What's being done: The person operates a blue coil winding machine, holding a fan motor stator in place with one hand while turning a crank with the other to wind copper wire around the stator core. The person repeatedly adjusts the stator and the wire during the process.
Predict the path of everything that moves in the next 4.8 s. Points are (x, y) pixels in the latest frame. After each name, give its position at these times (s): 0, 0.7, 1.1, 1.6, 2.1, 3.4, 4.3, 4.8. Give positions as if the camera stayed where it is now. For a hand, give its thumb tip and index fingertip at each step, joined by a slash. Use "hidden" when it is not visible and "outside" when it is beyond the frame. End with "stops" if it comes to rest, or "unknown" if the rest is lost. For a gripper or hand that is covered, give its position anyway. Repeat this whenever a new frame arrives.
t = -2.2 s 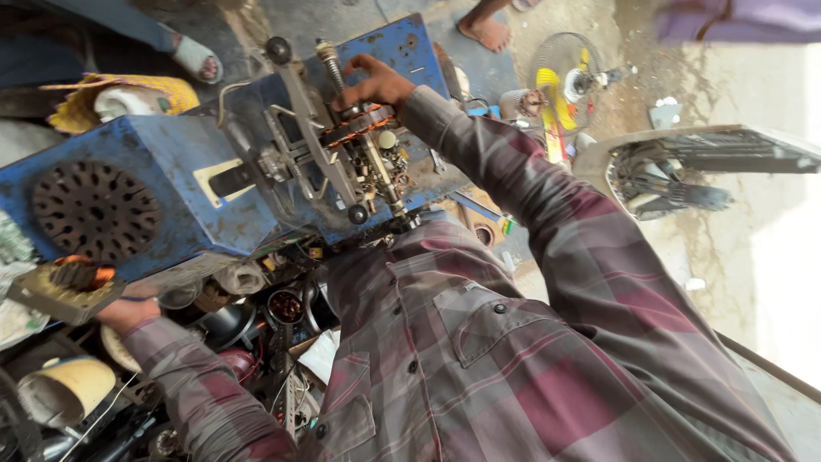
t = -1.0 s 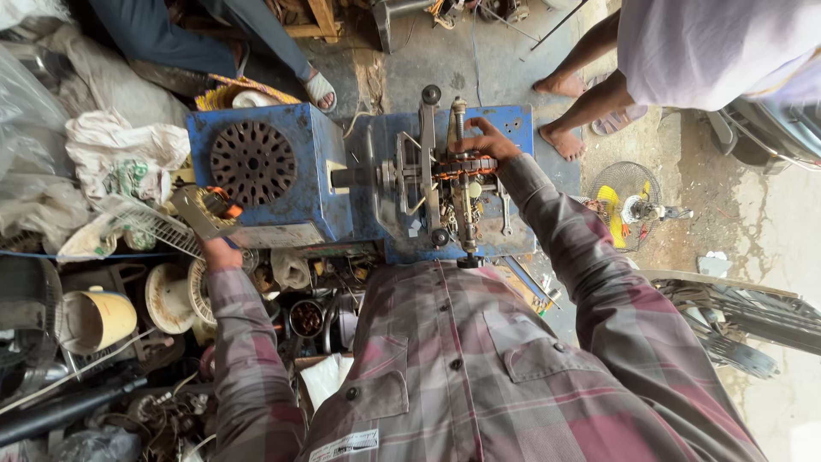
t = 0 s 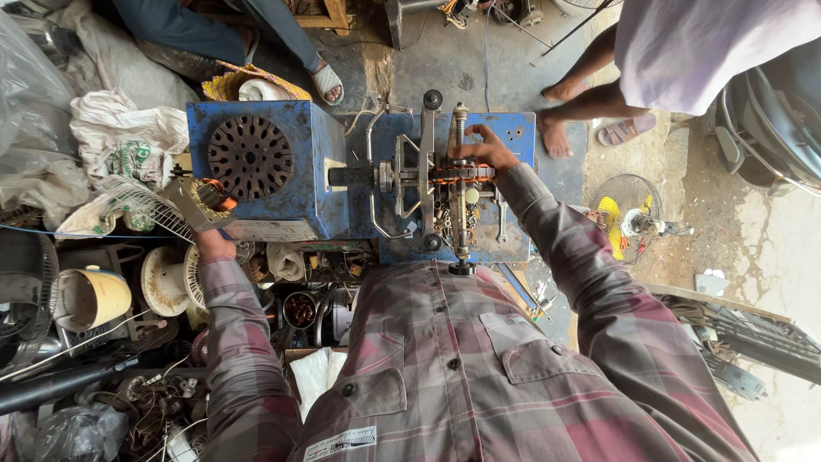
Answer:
round copper-wound fan stator: (463, 175) (482, 175) (472, 181) (483, 180) (487, 175) (489, 169) (489, 173) (479, 178)
left hand: (186, 192)/(201, 175) (343, 221)/(346, 208) (445, 178)/(447, 177) (472, 228)/(470, 219) (475, 189)/(468, 186) (489, 182)/(472, 179) (479, 186)/(460, 189) (476, 146)/(466, 138)
right hand: (451, 152)/(460, 128) (462, 193)/(488, 162) (479, 189)/(485, 172) (490, 208)/(489, 195) (490, 193)/(491, 188) (505, 165)/(500, 165) (482, 206)/(486, 186) (512, 187)/(512, 179)

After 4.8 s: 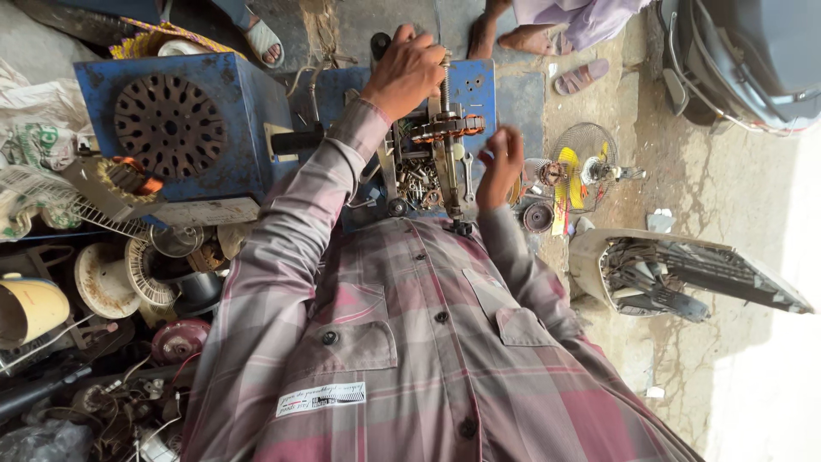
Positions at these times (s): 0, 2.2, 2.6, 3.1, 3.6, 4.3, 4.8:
round copper-wound fan stator: (449, 128) (428, 130) (422, 134) (423, 135) (428, 136) stops
left hand: (443, 92)/(430, 84) (63, 181)/(66, 157) (135, 208)/(128, 227) (296, 236)/(331, 228) (339, 224)/(330, 227) (272, 223)/(284, 231) (89, 198)/(107, 174)
right hand: (485, 136)/(484, 127) (439, 68)/(430, 83) (416, 76)/(421, 79) (403, 108)/(414, 78) (404, 106)/(415, 76) (410, 107)/(418, 80) (410, 111)/(414, 83)

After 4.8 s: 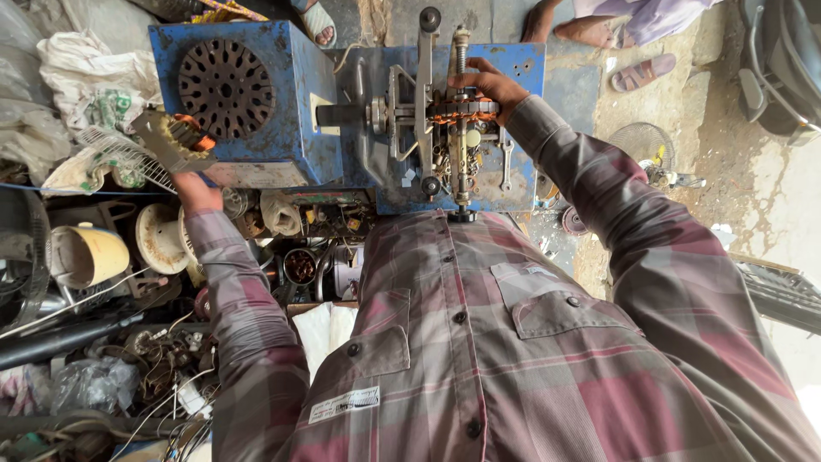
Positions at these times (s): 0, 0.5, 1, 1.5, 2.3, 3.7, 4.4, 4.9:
left hand: (151, 144)/(167, 127) (159, 139)/(176, 120) (164, 133)/(179, 115) (159, 136)/(179, 120) (165, 126)/(185, 107) (162, 137)/(176, 118) stops

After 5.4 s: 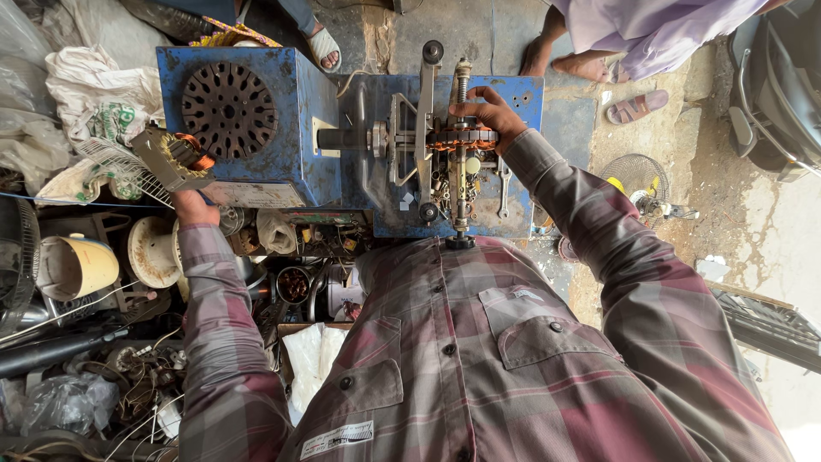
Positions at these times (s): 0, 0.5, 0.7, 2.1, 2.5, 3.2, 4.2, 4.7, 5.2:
left hand: (160, 159)/(176, 138) (160, 159)/(177, 137) (161, 156)/(180, 136) (170, 144)/(183, 129) (169, 144)/(178, 127) (168, 150)/(183, 132) (165, 152)/(181, 136) stops

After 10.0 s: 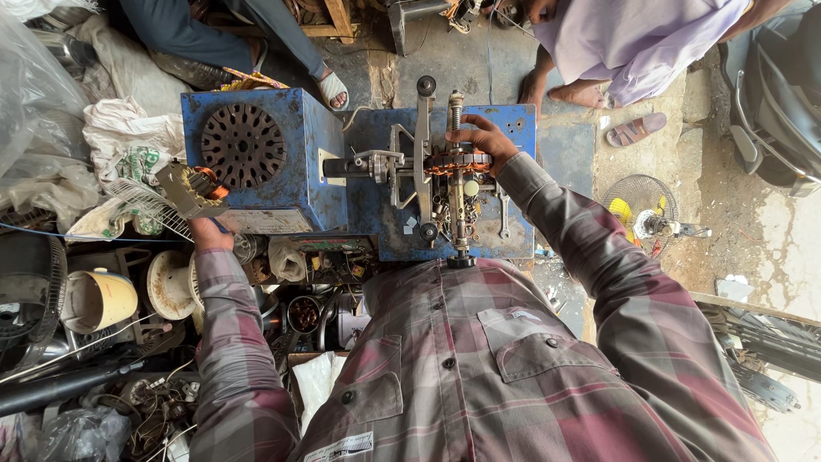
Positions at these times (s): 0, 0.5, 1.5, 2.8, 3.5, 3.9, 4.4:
round copper-wound fan stator: (458, 163) (462, 162) (481, 161) stops
left hand: (181, 189)/(197, 176) (179, 216)/(186, 204) (453, 167)/(449, 152) (483, 204)/(482, 187) stops
right hand: (448, 139)/(454, 119) (497, 129)/(506, 122) (486, 164)/(501, 145) (495, 148)/(493, 148) (505, 167)/(505, 163) (503, 166)/(500, 161) (497, 177)/(499, 169)

